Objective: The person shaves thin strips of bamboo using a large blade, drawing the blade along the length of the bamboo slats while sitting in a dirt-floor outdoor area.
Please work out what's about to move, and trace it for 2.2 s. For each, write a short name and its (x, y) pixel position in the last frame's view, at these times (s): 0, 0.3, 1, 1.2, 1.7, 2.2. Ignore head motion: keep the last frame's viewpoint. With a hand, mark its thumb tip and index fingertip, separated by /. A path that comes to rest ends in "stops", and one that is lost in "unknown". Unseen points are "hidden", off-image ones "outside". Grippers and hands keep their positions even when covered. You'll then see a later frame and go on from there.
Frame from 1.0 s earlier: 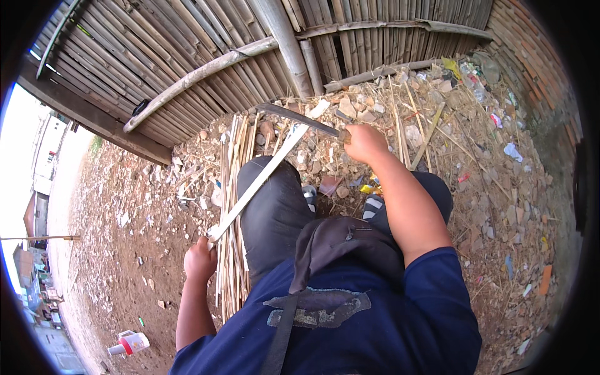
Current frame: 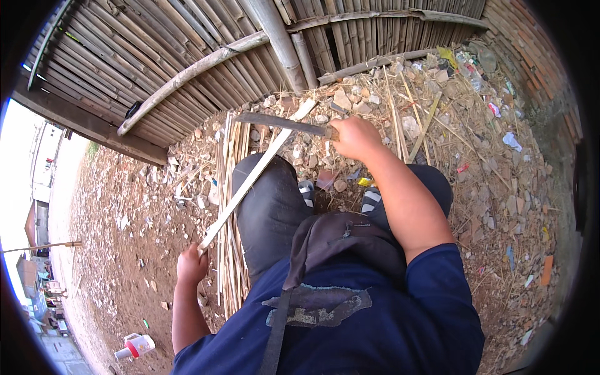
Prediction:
large blade with wooden handle: (286, 124) (281, 129) (287, 135) (277, 156) (286, 124) (276, 149)
left hand: (202, 254)/(198, 253) (205, 257)/(198, 259) (216, 247)/(207, 248) (218, 244)/(208, 251) (223, 243)/(212, 249) (227, 239)/(215, 243)
right hand: (340, 142)/(339, 137) (336, 146)/(329, 134) (345, 148)/(339, 143) (334, 157)/(328, 153) (341, 141)/(338, 132) (332, 151)/(329, 144)

